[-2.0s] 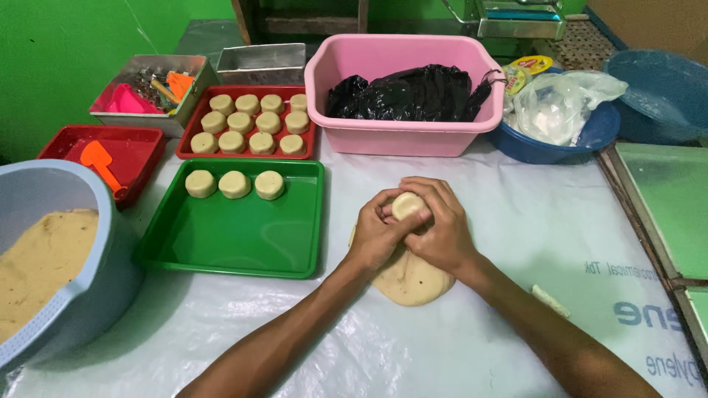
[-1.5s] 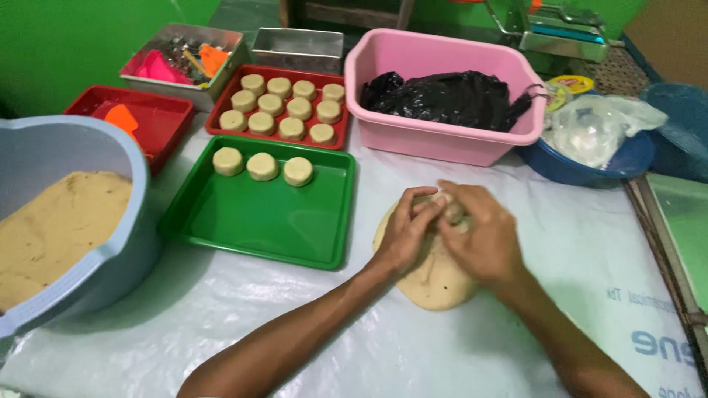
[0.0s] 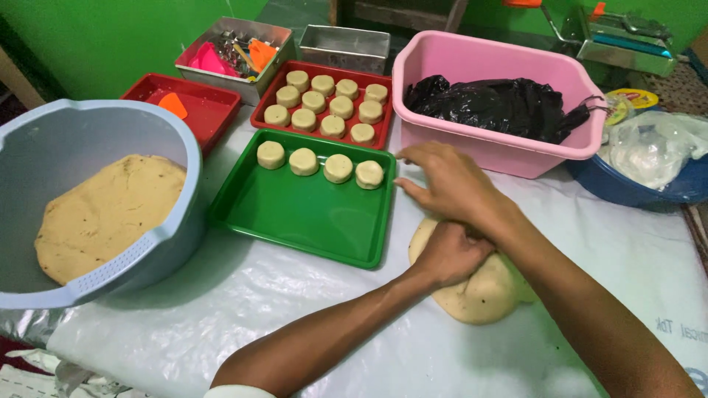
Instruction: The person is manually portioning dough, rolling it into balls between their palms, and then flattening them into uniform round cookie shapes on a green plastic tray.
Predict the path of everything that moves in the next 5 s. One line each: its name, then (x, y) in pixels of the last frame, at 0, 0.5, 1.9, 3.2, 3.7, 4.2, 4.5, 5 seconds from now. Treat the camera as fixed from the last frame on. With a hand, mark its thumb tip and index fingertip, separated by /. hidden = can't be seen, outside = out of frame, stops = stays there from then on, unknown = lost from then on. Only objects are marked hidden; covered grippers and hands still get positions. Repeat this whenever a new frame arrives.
large dough lump: (476, 276) (472, 267) (489, 241) (483, 241) stops
left hand: (490, 245)/(493, 237) (489, 235)/(495, 223) (505, 270)/(519, 215) (525, 287)/(536, 204) (517, 273)/(535, 214) (519, 266)/(535, 225) (519, 236)/(527, 210) (533, 244)/(530, 220)
right hand: (407, 184)/(404, 161) (519, 247)/(512, 221) (515, 272)/(518, 242) (533, 250)/(518, 246) (535, 275)/(522, 246) (537, 268)/(527, 237) (527, 266)/(523, 239) (538, 256)/(522, 241)

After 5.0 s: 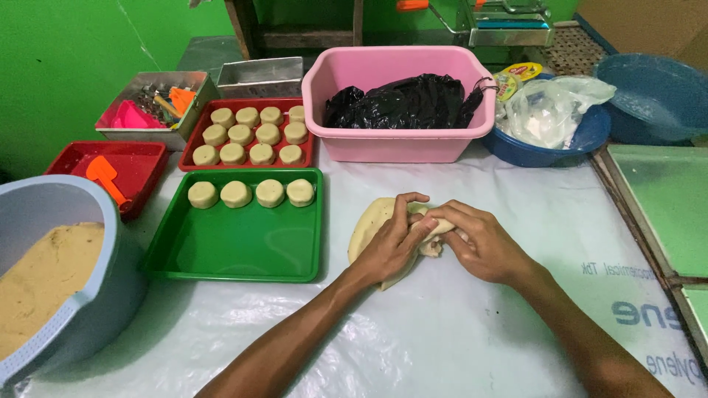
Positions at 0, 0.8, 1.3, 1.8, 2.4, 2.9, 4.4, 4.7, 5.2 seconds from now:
small dough ball: hidden (475, 214) (480, 217) (481, 218) (481, 220) (413, 218) (392, 224) (428, 219) (473, 215)
left hand: (431, 224)/(428, 202) (432, 228)/(443, 225) (442, 253)/(445, 242) (444, 261)/(442, 244) (450, 256)/(442, 239) (441, 218)/(421, 179) (405, 198)/(395, 234) (387, 191)/(433, 189) (412, 212)/(417, 193)
right hand: (443, 232)/(425, 222) (472, 207)/(464, 194) (486, 180)/(466, 192) (481, 173)/(468, 206) (484, 174)/(476, 218) (418, 241)/(413, 207) (428, 227)/(430, 204) (413, 238)/(427, 194) (460, 202)/(447, 178)

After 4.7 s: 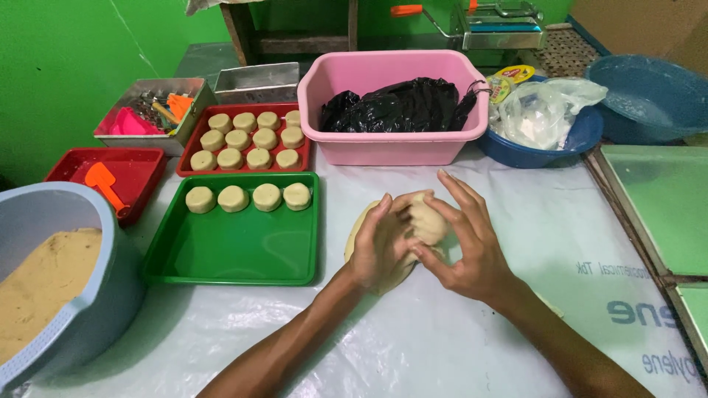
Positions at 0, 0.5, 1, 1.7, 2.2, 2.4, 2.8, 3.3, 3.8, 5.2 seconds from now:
small dough ball: (426, 222) (471, 218) (484, 229) (441, 212) (404, 232) (412, 232) (381, 218) (388, 222) (381, 225) (395, 235)
left hand: (386, 195)/(431, 192) (410, 216)/(415, 197) (440, 245)/(436, 218) (414, 217)/(417, 204) (445, 240)/(447, 213) (449, 247)/(448, 231) (402, 198)/(396, 232) (410, 214)/(416, 191) (401, 197)/(392, 243) (421, 230)/(413, 242)
right hand: (412, 242)/(425, 198) (458, 206)/(445, 182) (463, 198)/(464, 250) (453, 215)/(434, 196) (407, 245)/(427, 184) (421, 240)/(439, 173) (434, 228)/(433, 183) (450, 213)/(435, 195) (427, 240)/(425, 224) (449, 243)/(441, 230)

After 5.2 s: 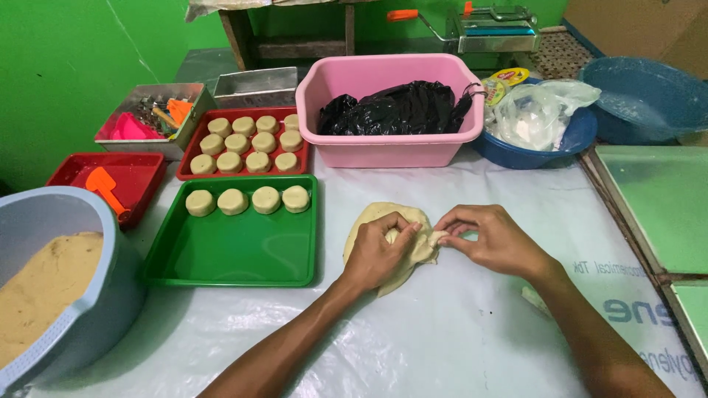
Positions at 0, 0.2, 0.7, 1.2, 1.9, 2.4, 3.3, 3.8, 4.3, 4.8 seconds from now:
small dough ball: (393, 235) (394, 236) (393, 238) (396, 231) (380, 233) (382, 220) (466, 228) (476, 233) (472, 231) (398, 236)
left hand: (419, 230)/(411, 242) (419, 232)/(412, 245) (417, 234)/(412, 244) (419, 216)/(426, 219) (388, 204)/(387, 242) (397, 218)/(400, 212) (389, 196)/(424, 194) (401, 210)/(423, 209) (404, 212)/(418, 208) (418, 222)/(413, 192)
right hand: (447, 243)/(438, 230) (446, 243)/(437, 242) (448, 238)/(431, 238) (414, 246)/(421, 237) (432, 228)/(423, 219) (428, 230)/(421, 212) (450, 212)/(443, 204) (450, 204)/(462, 252) (451, 208)/(455, 248) (398, 252)/(391, 234)

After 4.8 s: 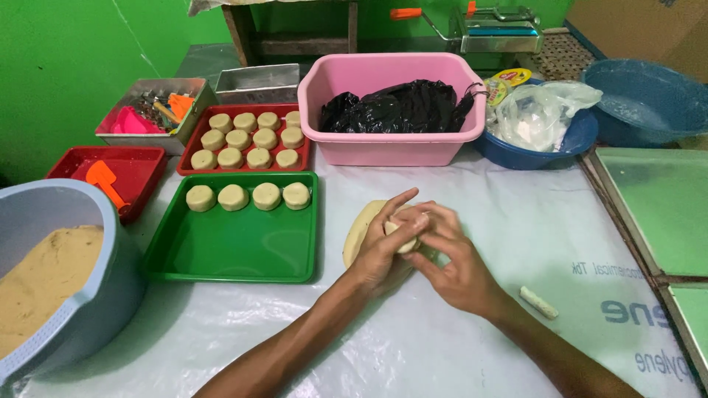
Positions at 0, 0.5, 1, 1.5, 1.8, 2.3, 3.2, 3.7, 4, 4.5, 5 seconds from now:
small dough ball: (402, 235) (386, 223) (378, 224) (445, 229) (465, 223) (478, 235) (386, 227) (396, 236) (442, 248) (426, 218) (405, 239)
left hand: (422, 221)/(417, 192) (414, 210)/(420, 206) (392, 196)/(388, 236) (403, 208)/(426, 189) (387, 197)/(401, 205) (407, 218)/(411, 216) (412, 206)/(419, 211) (391, 198)/(416, 240) (404, 205)/(437, 215) (386, 189)/(415, 186) (387, 194)/(425, 167)
right hand: (402, 252)/(395, 233) (409, 256)/(423, 185) (420, 237)/(422, 199) (424, 231)/(429, 192) (446, 212)/(434, 201) (455, 203)/(460, 255) (409, 252)/(423, 188) (414, 255)/(415, 212) (416, 250)/(423, 217) (433, 200)/(408, 179) (402, 209)/(396, 161)

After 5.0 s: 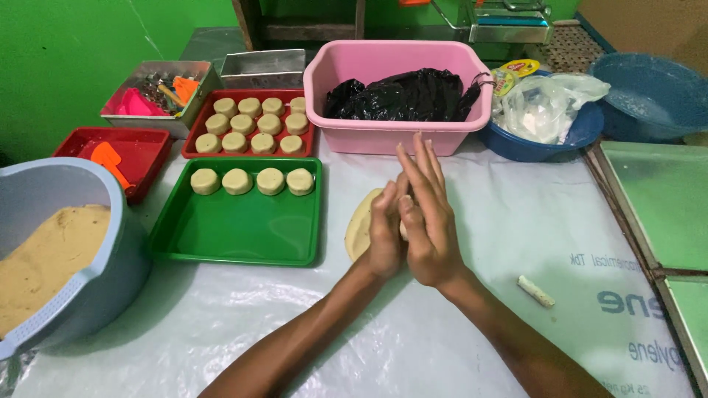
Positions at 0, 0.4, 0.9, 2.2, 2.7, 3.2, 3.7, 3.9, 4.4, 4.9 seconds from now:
small dough ball: (404, 227) (402, 227) (395, 234) (411, 236) hidden hidden hidden hidden hidden (483, 251)
left hand: (387, 181)/(426, 155) (389, 210)/(396, 129) (368, 211)/(355, 118) (408, 195)/(374, 116) (428, 205)/(405, 130) (482, 252)/(449, 173) (517, 302)/(486, 181) (453, 218)/(421, 131) (511, 327)/(489, 192) (502, 301)/(477, 190)
right hand: (402, 196)/(397, 148) (406, 252)/(398, 162) (415, 253)/(394, 181) (451, 243)/(405, 190) (449, 221)/(404, 196) (467, 197)/(428, 176) (522, 186)/(460, 149) (445, 233)/(423, 254) (498, 219)/(450, 174) (567, 196)/(489, 136)

